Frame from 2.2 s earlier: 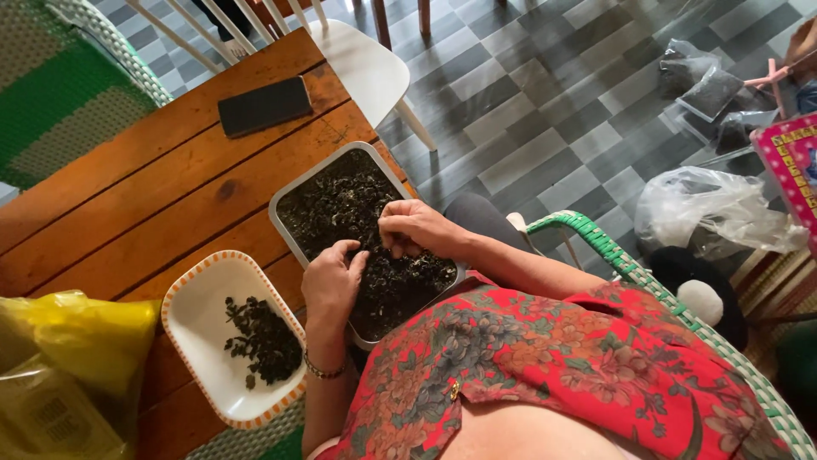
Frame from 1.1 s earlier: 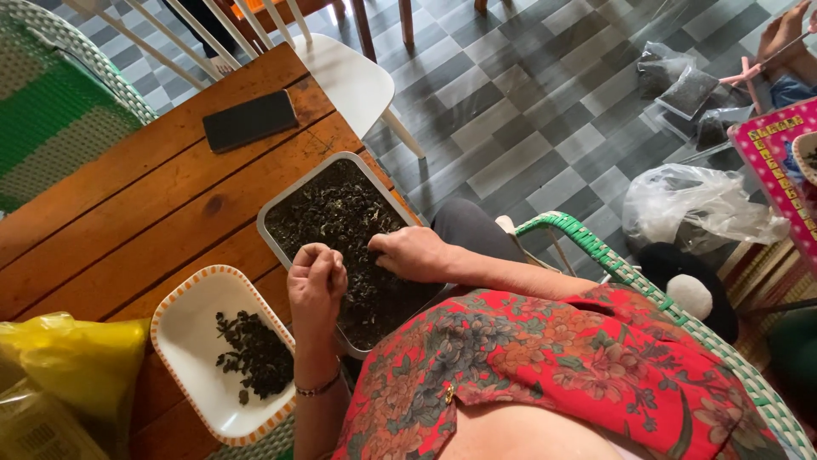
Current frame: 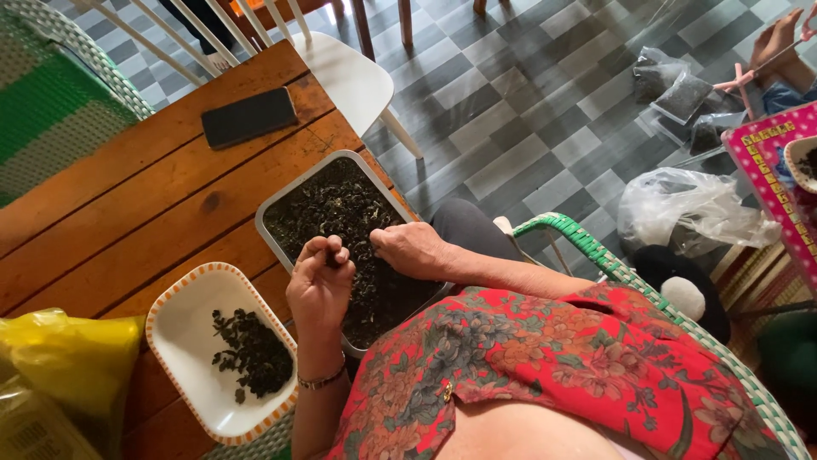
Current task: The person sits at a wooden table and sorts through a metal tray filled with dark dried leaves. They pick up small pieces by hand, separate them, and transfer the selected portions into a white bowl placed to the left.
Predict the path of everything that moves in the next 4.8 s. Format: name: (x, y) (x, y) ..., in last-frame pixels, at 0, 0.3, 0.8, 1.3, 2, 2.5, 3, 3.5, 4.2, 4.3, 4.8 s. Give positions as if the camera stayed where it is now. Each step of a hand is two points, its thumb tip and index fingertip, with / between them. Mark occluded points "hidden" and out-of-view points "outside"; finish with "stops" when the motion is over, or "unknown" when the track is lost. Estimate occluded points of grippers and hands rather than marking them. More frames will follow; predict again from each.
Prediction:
small bunch of dark dried leaves: (331, 259) (331, 264) hidden hidden hidden (347, 267) (342, 273) hidden hidden hidden (339, 259)
left hand: (323, 256)/(325, 242) (326, 255)/(328, 242) (365, 265)/(351, 252) (368, 262)/(362, 256) (366, 261)/(364, 258) (346, 254)/(346, 250) (349, 262)/(345, 253) (373, 269)/(359, 250) (368, 260)/(367, 255) (368, 261)/(367, 256) (354, 248)/(352, 248)
right hand: (377, 253)/(380, 245) (366, 244)/(371, 238) (371, 246)/(369, 243) (384, 234)/(376, 236) (384, 253)/(381, 241) (387, 260)/(386, 246) (386, 260)/(384, 248) (379, 267)/(385, 248) (372, 251)/(376, 247) (372, 250)/(376, 246) (371, 234)/(378, 242)

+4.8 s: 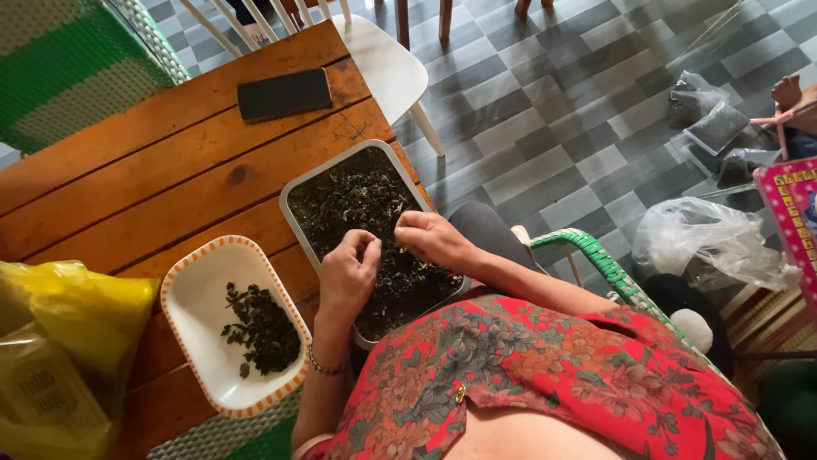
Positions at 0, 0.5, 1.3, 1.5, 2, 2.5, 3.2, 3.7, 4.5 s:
small bunch of dark dried leaves: (361, 252) (350, 258) hidden hidden hidden (335, 263) (329, 255) (340, 262) hidden
left hand: (377, 242)/(375, 242) (339, 251)/(350, 245) (362, 248)/(346, 231) (359, 247)/(343, 233) (364, 243)/(357, 244) (320, 240)/(336, 239) (310, 240)/(320, 229) (331, 235)/(339, 228) (364, 248)/(352, 240)
right hand: (395, 230)/(401, 239) (402, 233)/(395, 239) (403, 265)/(404, 250) (409, 259)/(408, 252) (391, 212)/(390, 214) (396, 211)/(391, 209) (363, 225)/(363, 215) (370, 249)/(379, 236) (385, 228)/(385, 217)

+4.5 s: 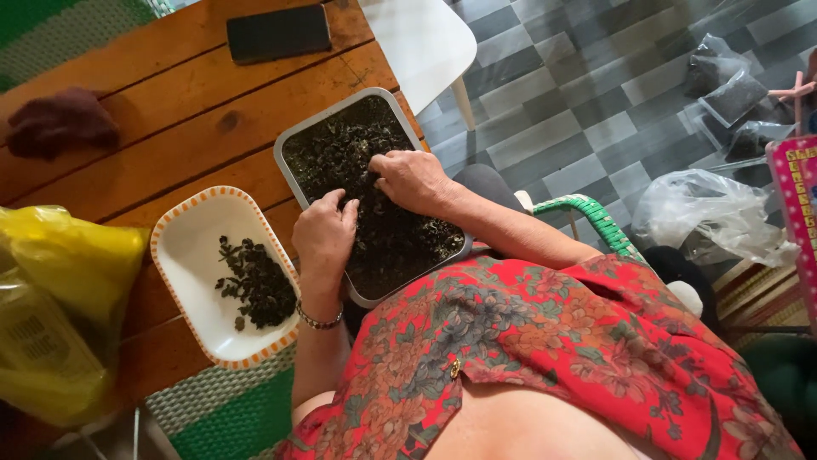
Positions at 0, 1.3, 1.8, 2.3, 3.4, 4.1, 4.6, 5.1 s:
left hand: (355, 202)/(343, 193) (362, 205)/(358, 199) (369, 196)/(365, 193) (357, 188)/(356, 190) (348, 186)/(351, 182) (366, 200)/(358, 195) stops
right hand: (378, 183)/(379, 170) (377, 177)/(373, 175) (387, 195)/(387, 184) (379, 187)/(382, 178) (385, 181)/(377, 178) (388, 194)/(386, 181) (383, 195)/(386, 186) (381, 191)/(390, 187)

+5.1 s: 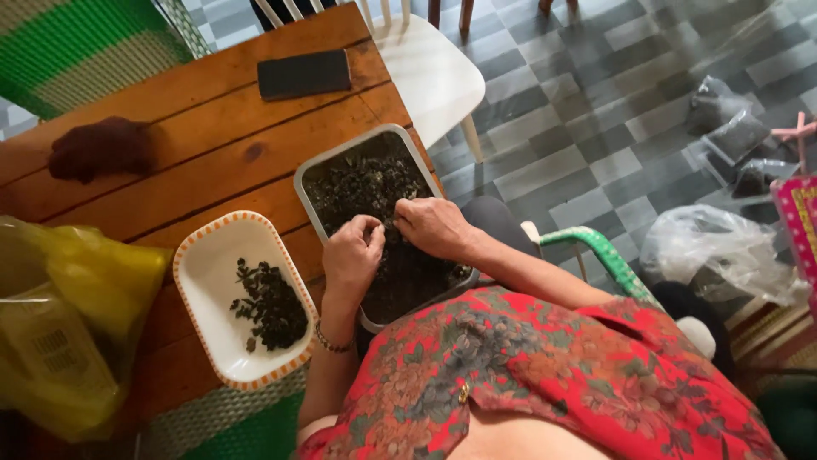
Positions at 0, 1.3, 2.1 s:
left hand: (381, 229)/(378, 226) (372, 228)/(376, 218) (286, 235)/(300, 225)
right hand: (396, 221)/(405, 218) (411, 194)/(402, 216) (339, 196)/(339, 205)

